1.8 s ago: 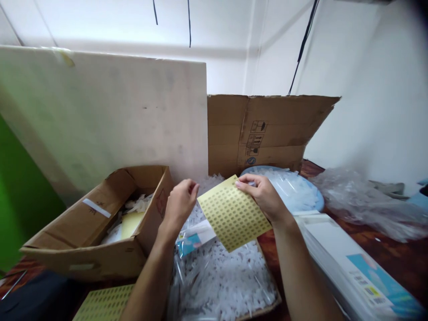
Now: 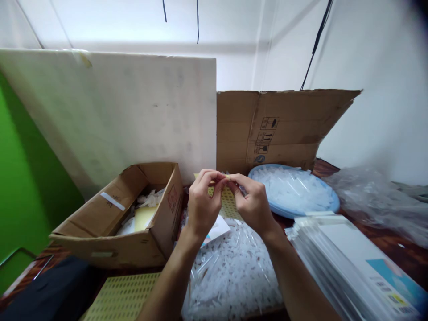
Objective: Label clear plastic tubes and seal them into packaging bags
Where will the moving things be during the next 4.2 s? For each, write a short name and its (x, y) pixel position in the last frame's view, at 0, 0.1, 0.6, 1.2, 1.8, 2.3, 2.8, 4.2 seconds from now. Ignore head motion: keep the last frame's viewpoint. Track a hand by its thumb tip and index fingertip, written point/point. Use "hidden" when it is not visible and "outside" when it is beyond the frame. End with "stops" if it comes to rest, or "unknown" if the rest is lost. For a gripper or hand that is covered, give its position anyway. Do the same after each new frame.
yellow sticker sheet: (227, 202) (228, 201) (229, 201) (227, 202) (226, 205) (227, 203) (226, 205) (224, 192)
clear plastic tube: (229, 178) (229, 178) (229, 177) (229, 177) (228, 177) (228, 178) hidden (242, 191)
left hand: (225, 179)/(227, 182) (225, 179)/(226, 181) (226, 181)/(227, 183) (224, 180)/(227, 181) (225, 180)/(225, 179) (225, 180)/(227, 181) (222, 180)/(224, 182) (240, 191)/(238, 192)
right hand: (231, 182)/(220, 182) (231, 182)/(220, 181) (230, 182)/(222, 180) (231, 183)/(221, 182) (231, 182)/(221, 180) (232, 183)/(220, 180) (229, 183)/(220, 182) (232, 185)/(231, 165)

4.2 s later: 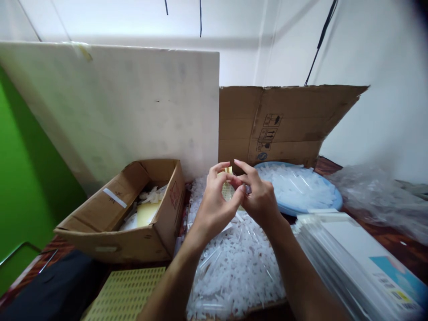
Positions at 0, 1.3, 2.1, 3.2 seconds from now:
clear packaging bag with white and teal card: hidden (209, 226) (227, 198) (242, 208)
yellow sticker sheet: (228, 188) (254, 267) stops
clear plastic tube: (246, 188) hidden (241, 179) hidden
white adhesive backing strip: hidden (233, 207) (247, 166) (233, 168)
left hand: (244, 188)/(242, 189) (216, 222)/(211, 214) (229, 198)/(228, 186) (234, 179)/(239, 174)
right hand: (236, 182)/(235, 162) (274, 173)/(268, 183) (247, 172)/(247, 175) (238, 172)/(233, 173)

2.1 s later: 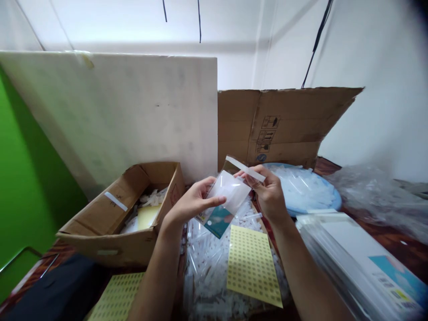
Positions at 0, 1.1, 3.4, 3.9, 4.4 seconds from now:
clear packaging bag with white and teal card: (226, 200) (241, 209) (235, 215) (237, 205) (239, 203)
white adhesive backing strip: (245, 169) (233, 170) (122, 219) hidden hidden
left hand: (228, 200)/(227, 188) (232, 181)/(238, 176) (132, 198)/(127, 205) (197, 178)/(199, 178) (155, 181)/(154, 182)
right hand: (245, 174)/(245, 177) (237, 174)/(232, 175) (229, 179)/(222, 186) (236, 172)/(234, 181) (237, 172)/(234, 181)

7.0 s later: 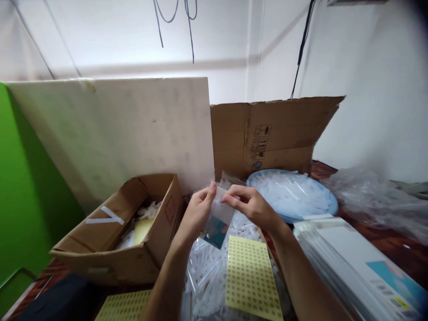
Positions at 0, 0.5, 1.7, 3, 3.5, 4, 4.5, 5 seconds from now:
clear packaging bag with white and teal card: (219, 218) (218, 186) (218, 159) (233, 175) (235, 176) (237, 178) (236, 174) (235, 174)
left hand: (217, 184)/(221, 201) (214, 185)/(210, 182) (208, 185)/(205, 189) (218, 190)/(217, 190) unknown
right hand: (224, 197)/(223, 202) (231, 184)/(232, 183) (237, 181)/(239, 185) (243, 182)/(241, 176) unknown

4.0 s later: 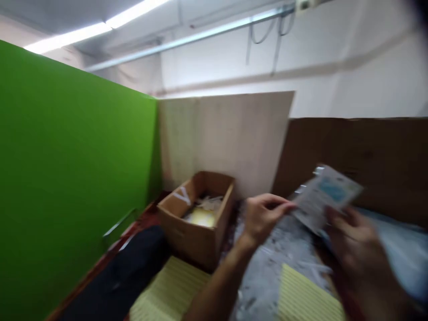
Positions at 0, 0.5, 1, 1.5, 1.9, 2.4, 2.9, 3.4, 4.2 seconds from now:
clear packaging bag with white and teal card: (326, 199) (327, 194) (326, 194) (312, 196) (315, 194) (309, 196) (307, 199) (303, 199) (301, 194)
left hand: (303, 207)/(298, 208) (298, 198)/(295, 202) (294, 196)/(292, 202) (280, 190)/(278, 208) (275, 184)/(264, 178) (291, 199)/(286, 202) (287, 194)/(287, 203) (293, 203)/(288, 206) (292, 201)/(286, 208)
right hand: (327, 207)/(329, 200) (334, 204)/(330, 192) (332, 204)/(327, 193) (321, 205)/(313, 194) (326, 202)/(318, 193) (320, 205)/(310, 193) (322, 204)/(311, 194) (325, 202)/(306, 196) (317, 211)/(311, 203)

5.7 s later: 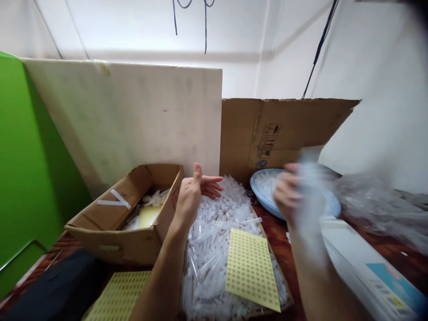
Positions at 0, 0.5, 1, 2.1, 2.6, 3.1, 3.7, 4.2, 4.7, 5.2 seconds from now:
small translucent plastic tube piece: hidden hidden hidden hidden (245, 194) (239, 191) (240, 191) (238, 200) (235, 192) (228, 186)
left hand: (199, 163)/(222, 183) (197, 163)/(216, 185) (220, 178)/(227, 195) (232, 221)/(235, 217) (236, 224)/(238, 226) (234, 190)/(232, 190) (239, 190)/(236, 191) (222, 186)/(223, 180) (228, 190)/(229, 192) (226, 186)/(224, 188)
right hand: (285, 170)/(274, 159) (340, 164)/(308, 149) (275, 180)/(270, 177) (243, 194)/(244, 200) (244, 198)/(240, 194) (237, 193)/(236, 192) (237, 193)/(243, 196) (235, 204)/(238, 206) (229, 192)/(235, 201) (231, 189)/(226, 182)

